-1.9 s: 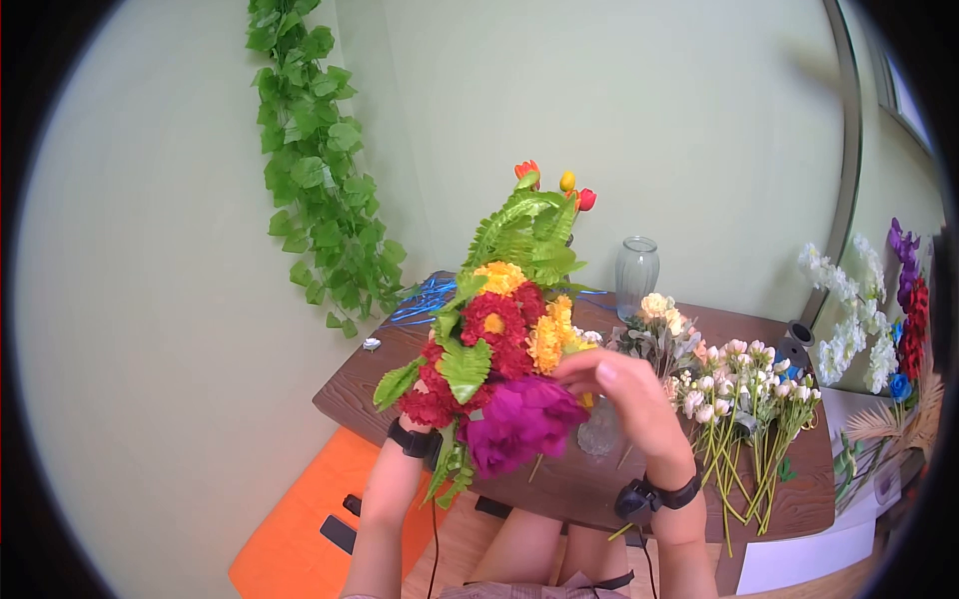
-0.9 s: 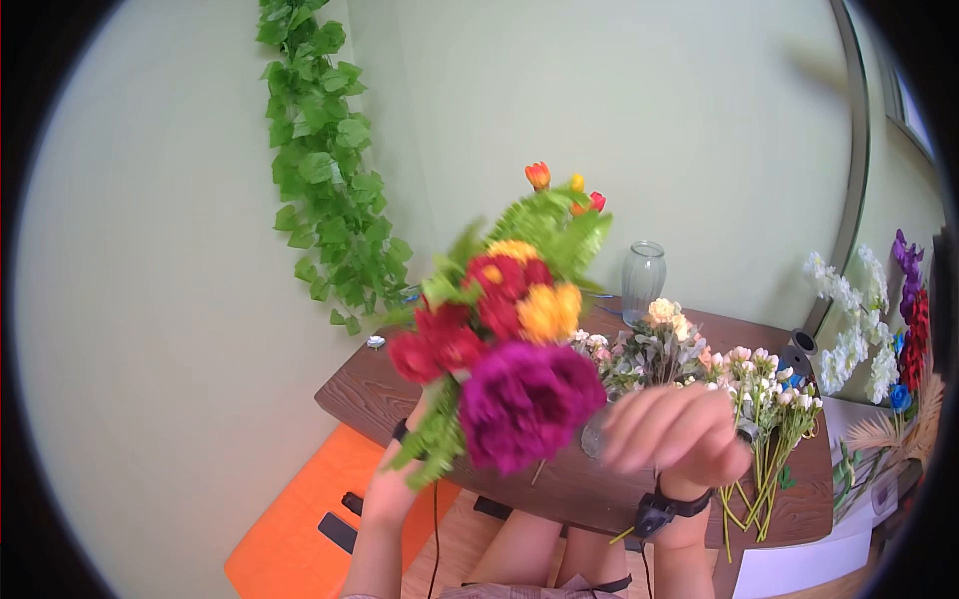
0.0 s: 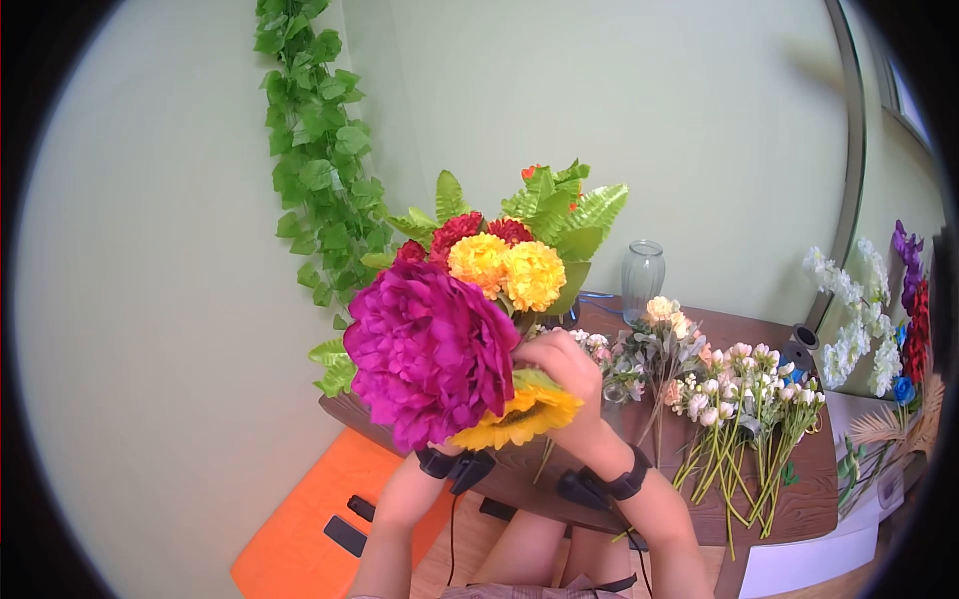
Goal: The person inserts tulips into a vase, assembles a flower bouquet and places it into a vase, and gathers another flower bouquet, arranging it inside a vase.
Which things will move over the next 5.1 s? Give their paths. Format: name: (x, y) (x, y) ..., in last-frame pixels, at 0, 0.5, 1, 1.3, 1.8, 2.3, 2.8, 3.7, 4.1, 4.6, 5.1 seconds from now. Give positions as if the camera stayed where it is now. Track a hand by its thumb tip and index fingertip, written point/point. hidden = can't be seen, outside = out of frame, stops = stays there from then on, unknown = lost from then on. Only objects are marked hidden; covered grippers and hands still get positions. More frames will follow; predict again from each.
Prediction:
mixed bouquet with magenta peony, sunflower and ferns: (477, 307) (475, 324) (493, 339) (499, 342) (482, 316) (505, 319) (503, 309) (501, 295) (519, 321) (524, 341) (517, 338)
left hand: (494, 358)/(518, 350) (469, 432)/(478, 421) (444, 464)/(445, 449) (449, 467)/(448, 444) (450, 457)/(446, 451) (499, 390)/(510, 388) (543, 307)/(559, 319) (516, 355)/(515, 338) (523, 364)/(518, 343) (458, 467)/(451, 447) (465, 465)/(458, 441)
right hand: (516, 377)/(522, 353) (531, 390)/(536, 372) (531, 397)/(543, 365) (530, 412)/(550, 369) (539, 383)/(564, 344) (544, 370)/(558, 342) (552, 370)/(565, 335) (594, 364)/(592, 360) (545, 387)/(553, 350) (554, 395)/(550, 346) (559, 406)/(553, 352)

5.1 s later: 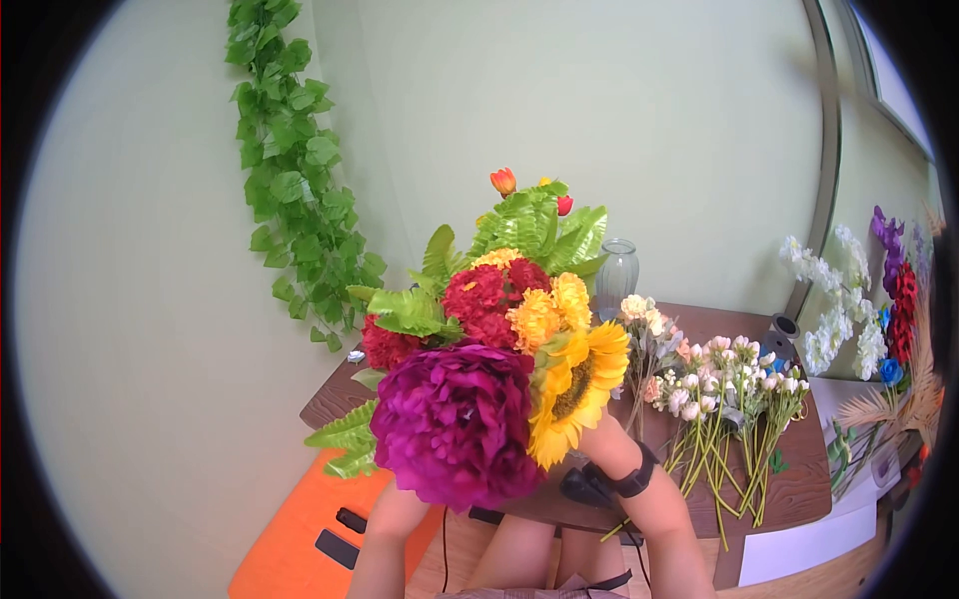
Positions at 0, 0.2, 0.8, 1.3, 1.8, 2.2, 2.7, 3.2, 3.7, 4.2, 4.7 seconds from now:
mixed bouquet with magenta peony, sunflower and ferns: (489, 344) (487, 353) (500, 387) (506, 330) (560, 275) (613, 218) (669, 190) (680, 211) (657, 228) (654, 240) (654, 247)
left hand: (445, 473)/(437, 449) (443, 469)/(436, 447) (427, 468)/(422, 445) (452, 478)/(448, 457) (575, 375)/(569, 379) (579, 369)/(583, 394) (603, 350)/(618, 378) (627, 348)/(631, 349) (615, 354)/(618, 365) (610, 365)/(615, 380) (608, 371)/(612, 387)
right hand: (532, 411)/(523, 357) (526, 403)/(509, 363) (541, 407)/(540, 356) (557, 402)/(552, 364) (563, 364)/(550, 345) (579, 318)/(579, 332) (628, 255)/(627, 291) (621, 286)/(620, 281) (601, 304)/(605, 297) (600, 308)/(605, 297) (603, 319)/(604, 310)

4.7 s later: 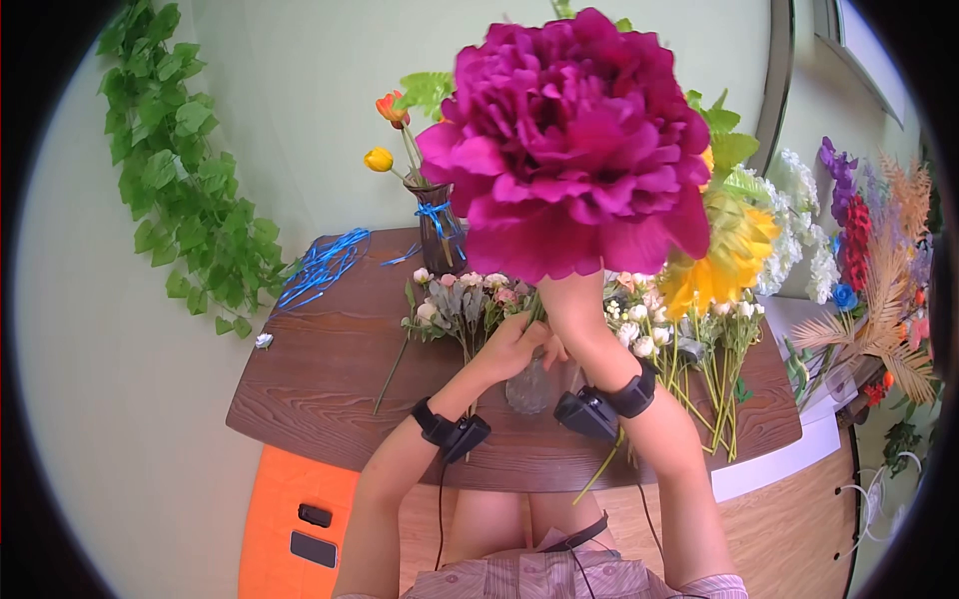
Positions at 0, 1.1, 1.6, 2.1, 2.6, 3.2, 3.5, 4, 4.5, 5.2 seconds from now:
mixed bouquet with magenta peony, sunflower and ferns: (592, 165) (601, 164) (579, 180) (576, 199) (578, 212) (571, 221) (570, 238) (567, 252) (550, 250) (543, 257)
left hand: (549, 320)/(555, 338) (574, 318)/(541, 349) (563, 329)/(558, 342) (555, 342)/(555, 332) (563, 343)/(561, 329) (569, 346)/(564, 312) (565, 351)/(560, 316) (550, 361)/(552, 329) (525, 347)/(524, 315) (501, 308)/(498, 292)
right hand: (534, 259)/(534, 247) (536, 252)/(553, 230) (524, 267)/(536, 248) (520, 306)/(523, 288) (514, 305)/(523, 288) (513, 308)/(530, 289) (513, 313)/(532, 293) (502, 334)/(521, 304) (529, 307)/(546, 298) (537, 348)/(547, 317)

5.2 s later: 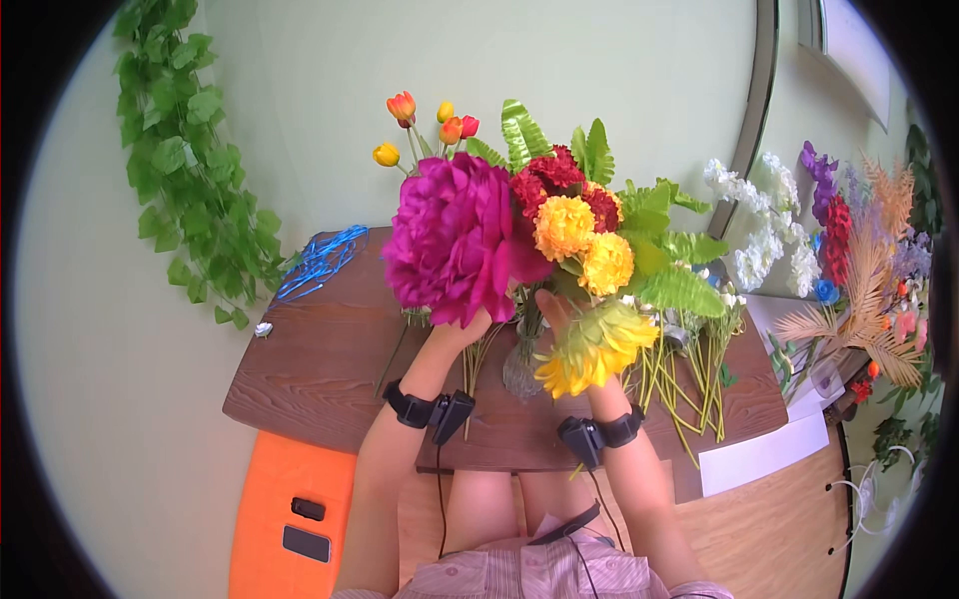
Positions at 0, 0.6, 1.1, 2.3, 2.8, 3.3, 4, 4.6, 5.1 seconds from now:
mixed bouquet with magenta peony, sunflower and ferns: (539, 243) (530, 240) (534, 238) (544, 237) (554, 244) (549, 239) (549, 246) (528, 259) (521, 260)
left hand: (501, 287)/(499, 273) (505, 312)/(500, 294) (504, 300)/(496, 276) (522, 307)/(517, 277) (522, 317)/(517, 291) (526, 319)/(523, 286) (515, 314)/(513, 279) (513, 312)/(510, 285) (493, 308)/(487, 292)
right hand: (533, 327)/(542, 298) (537, 318)/(539, 301) (544, 313)/(552, 296) (557, 323)/(561, 302) (551, 316)/(552, 308) (548, 317)/(549, 306) (547, 331)/(559, 305) (532, 331)/(532, 313) (528, 329)/(534, 321)

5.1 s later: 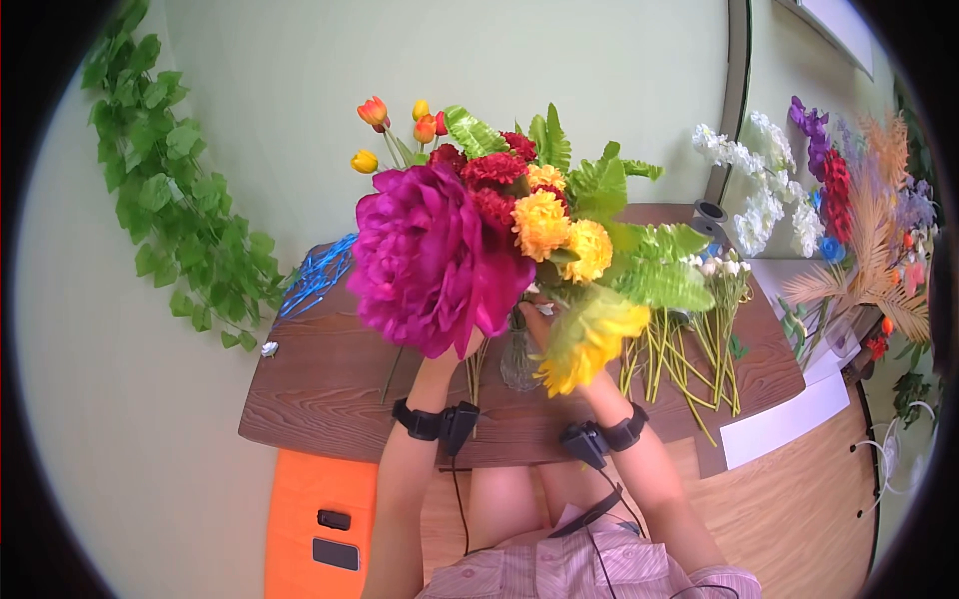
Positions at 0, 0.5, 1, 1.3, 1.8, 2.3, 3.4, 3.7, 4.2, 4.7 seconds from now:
left hand: (487, 303)/(480, 287) (496, 292)/(494, 278) (485, 287)/(482, 276) (473, 284)/(472, 274) (472, 276)/(476, 268) (471, 287)/(473, 274) (484, 301)/(479, 281) (483, 296)/(470, 272) (469, 295)/(470, 284) (477, 297)/(465, 280)
right hand: (524, 321)/(529, 311) (522, 310)/(528, 298) (523, 299)/(537, 295) (520, 305)/(524, 306) (503, 334)/(498, 302) (508, 301)/(512, 279) (518, 299)/(520, 274) (513, 304)/(519, 276) (511, 308)/(505, 281) (510, 308)/(515, 283)

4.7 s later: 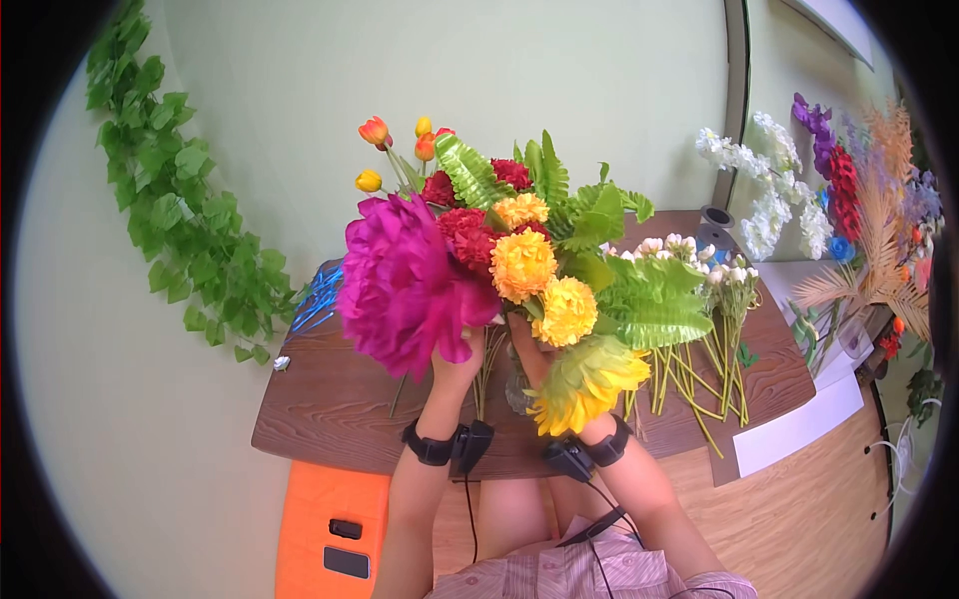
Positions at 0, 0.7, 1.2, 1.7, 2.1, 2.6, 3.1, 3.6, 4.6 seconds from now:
left hand: (479, 314)/(467, 297) (478, 318)/(474, 300) (490, 326)/(483, 308) unknown
right hand: (508, 326)/(514, 301) (524, 363)/(529, 347) (548, 358)/(553, 343) (511, 370)/(518, 345) (510, 352)/(531, 328) (500, 345)/(519, 330) (505, 344)/(549, 323) (526, 366)/(539, 349) (538, 402)/(524, 395)

